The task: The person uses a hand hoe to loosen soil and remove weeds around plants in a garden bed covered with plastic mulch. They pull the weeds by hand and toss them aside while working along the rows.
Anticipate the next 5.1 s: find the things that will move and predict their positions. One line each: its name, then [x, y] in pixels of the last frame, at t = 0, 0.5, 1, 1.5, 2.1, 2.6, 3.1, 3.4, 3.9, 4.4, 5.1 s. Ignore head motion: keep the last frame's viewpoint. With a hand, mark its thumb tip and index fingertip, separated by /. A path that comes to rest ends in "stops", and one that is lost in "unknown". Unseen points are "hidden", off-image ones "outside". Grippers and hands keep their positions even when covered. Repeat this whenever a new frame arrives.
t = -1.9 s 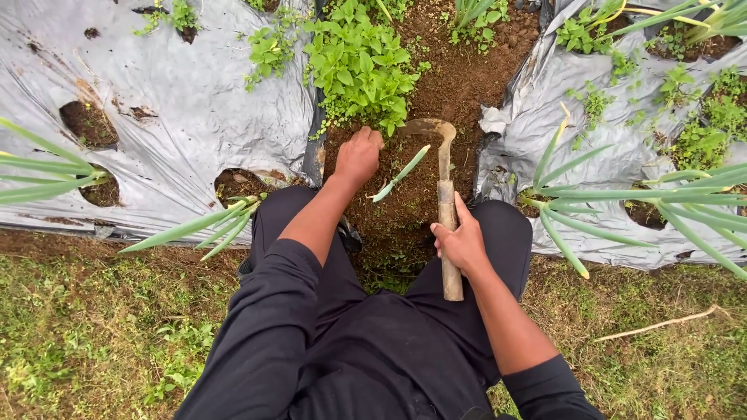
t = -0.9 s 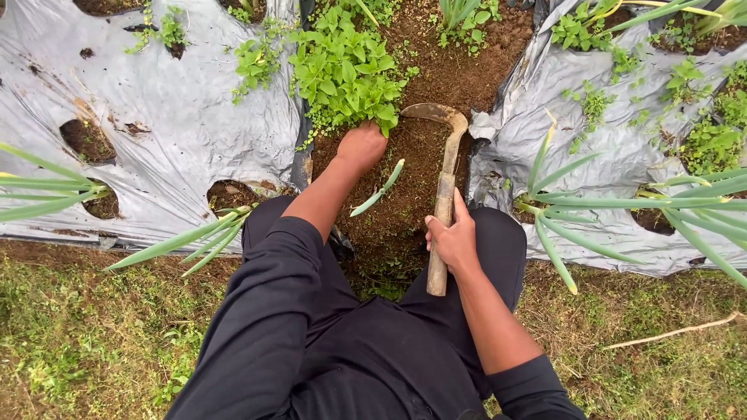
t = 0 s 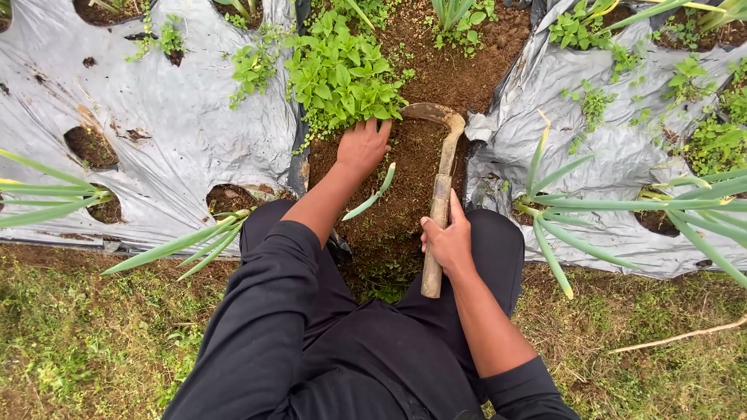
left hand: [385, 145]/[382, 120] [369, 130]/[370, 130] [357, 120]/[358, 122] [377, 131]/[385, 120] [364, 139]/[363, 136] [345, 147]/[352, 142] [354, 157]/[353, 147] [378, 133]/[378, 133] [349, 113]/[356, 112] [376, 145]/[372, 121] [377, 131]/[371, 131]

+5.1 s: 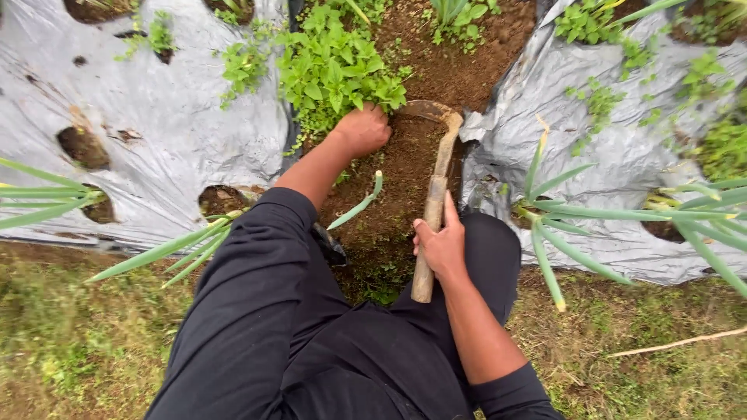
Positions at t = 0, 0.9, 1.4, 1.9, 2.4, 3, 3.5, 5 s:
left hand: [376, 130]/[370, 130] [371, 116]/[365, 115] [376, 127]/[378, 125] [380, 118]/[374, 121] [372, 110]/[375, 111] [379, 120]/[382, 121] [382, 125]/[376, 129] [352, 132]/[357, 134]

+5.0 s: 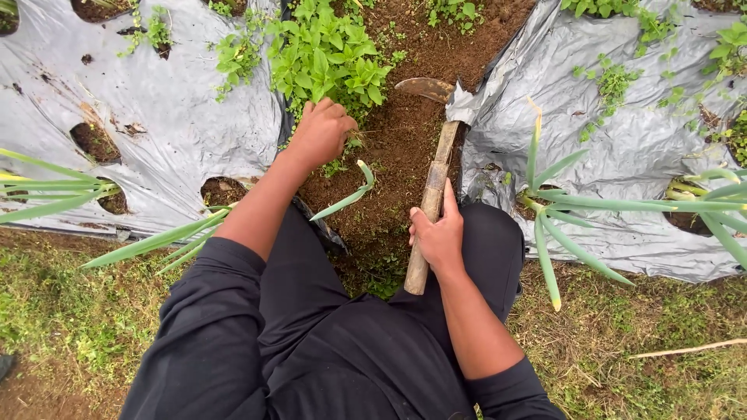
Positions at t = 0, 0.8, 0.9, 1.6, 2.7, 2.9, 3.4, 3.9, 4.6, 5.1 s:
hand hoe with wooden handle: [438, 175] [433, 181] [431, 186] [408, 216] outside outside outside outside outside outside
handful of small weeds: [336, 160] [325, 140] [317, 141] [222, 166] outside outside outside outside hidden hidden
left hand: [345, 125]/[350, 127] [325, 144]/[336, 133] [321, 148]/[329, 136] [237, 156]/[230, 145] outside outside outside outside outside outside
right hand: [416, 211]/[446, 178] [414, 217]/[444, 186] [410, 223]/[441, 189] [393, 260]/[413, 215] outside outside outside outside outside outside

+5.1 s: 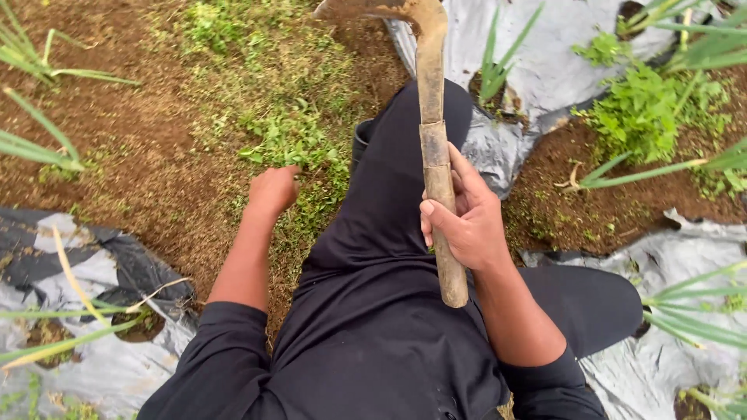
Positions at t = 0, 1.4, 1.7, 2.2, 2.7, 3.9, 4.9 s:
hand hoe with wooden handle: [433, 144] [676, 288] [676, 285] [691, 278] [686, 260] [696, 229] [671, 216]
left hand: [290, 188]/[301, 175] [587, 147]/[597, 142] [561, 145]/[568, 140] [551, 150]/[556, 143] [655, 150]/[658, 151] [708, 146]/[719, 153] [673, 146]/[681, 143]
right hand: [424, 202]/[443, 143] [627, 290]/[644, 285] [635, 282]/[641, 287] [655, 274]/[668, 280] [656, 258]/[673, 269] [674, 225]/[684, 234] [650, 214]/[664, 220]

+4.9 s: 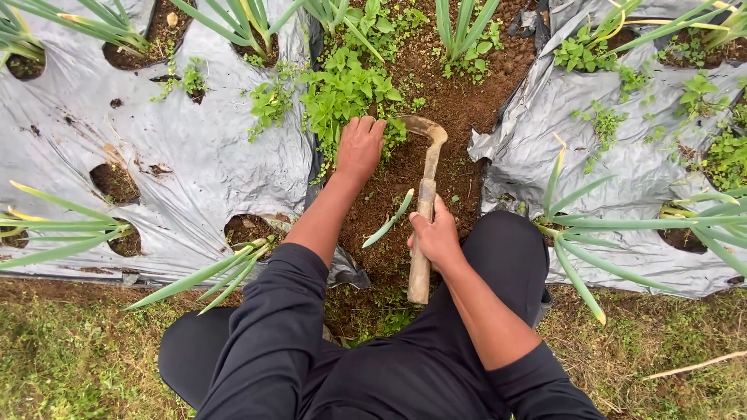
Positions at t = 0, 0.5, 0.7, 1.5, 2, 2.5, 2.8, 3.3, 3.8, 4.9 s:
hand hoe with wooden handle: [427, 192] [429, 189] [406, 197] [406, 198] [415, 197] [407, 198] [409, 199] [426, 193] [409, 199] [404, 199]
left hand: [379, 137]/[380, 129] [374, 134]/[373, 137] [376, 137]/[380, 129] [386, 136]/[385, 139] [378, 135]/[380, 139] [384, 139]/[384, 139] [380, 139]/[382, 141] [381, 144]/[381, 139] [379, 140]/[382, 143] [376, 144]/[376, 150]
right hand: [413, 214]/[431, 193] [414, 212]/[432, 192] [393, 223]/[411, 199] [394, 225]/[410, 199] [401, 221]/[419, 198] [394, 225]/[412, 200] [395, 225]/[415, 200] [409, 220]/[429, 196] [398, 224]/[416, 200] [394, 229]/[412, 202]

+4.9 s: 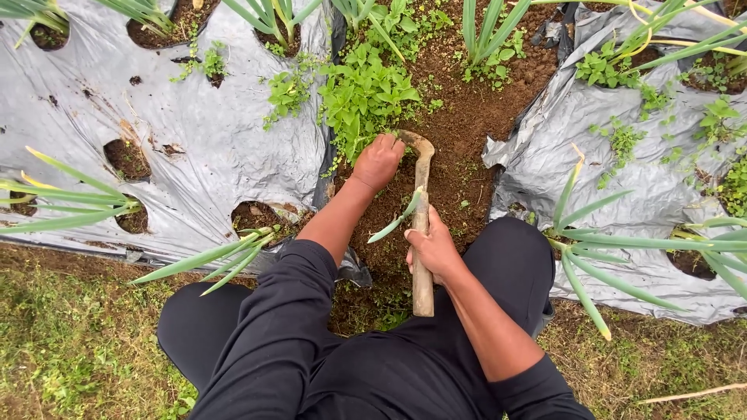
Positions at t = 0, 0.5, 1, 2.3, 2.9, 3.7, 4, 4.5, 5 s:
hand hoe with wooden handle: [420, 201] [414, 201] [415, 202] [402, 210] [405, 218] [255, 308] [170, 370] outside outside
leafy weed clump with soil: [383, 123] [383, 123] [383, 123] [372, 141] [359, 142] [157, 243] [32, 353] outside outside
left hand: [395, 145]/[394, 151] [392, 144]/[392, 150] [387, 145]/[388, 152] [377, 160]/[383, 156] [374, 161]/[374, 163] [193, 246]/[186, 242] [63, 347]/[77, 345] outside outside
right hand: [408, 230]/[427, 205] [403, 229]/[421, 201] [404, 232]/[421, 205] [397, 241]/[410, 209] [406, 258]/[407, 216] [280, 364]/[255, 300] [204, 411]/[171, 360] outside outside

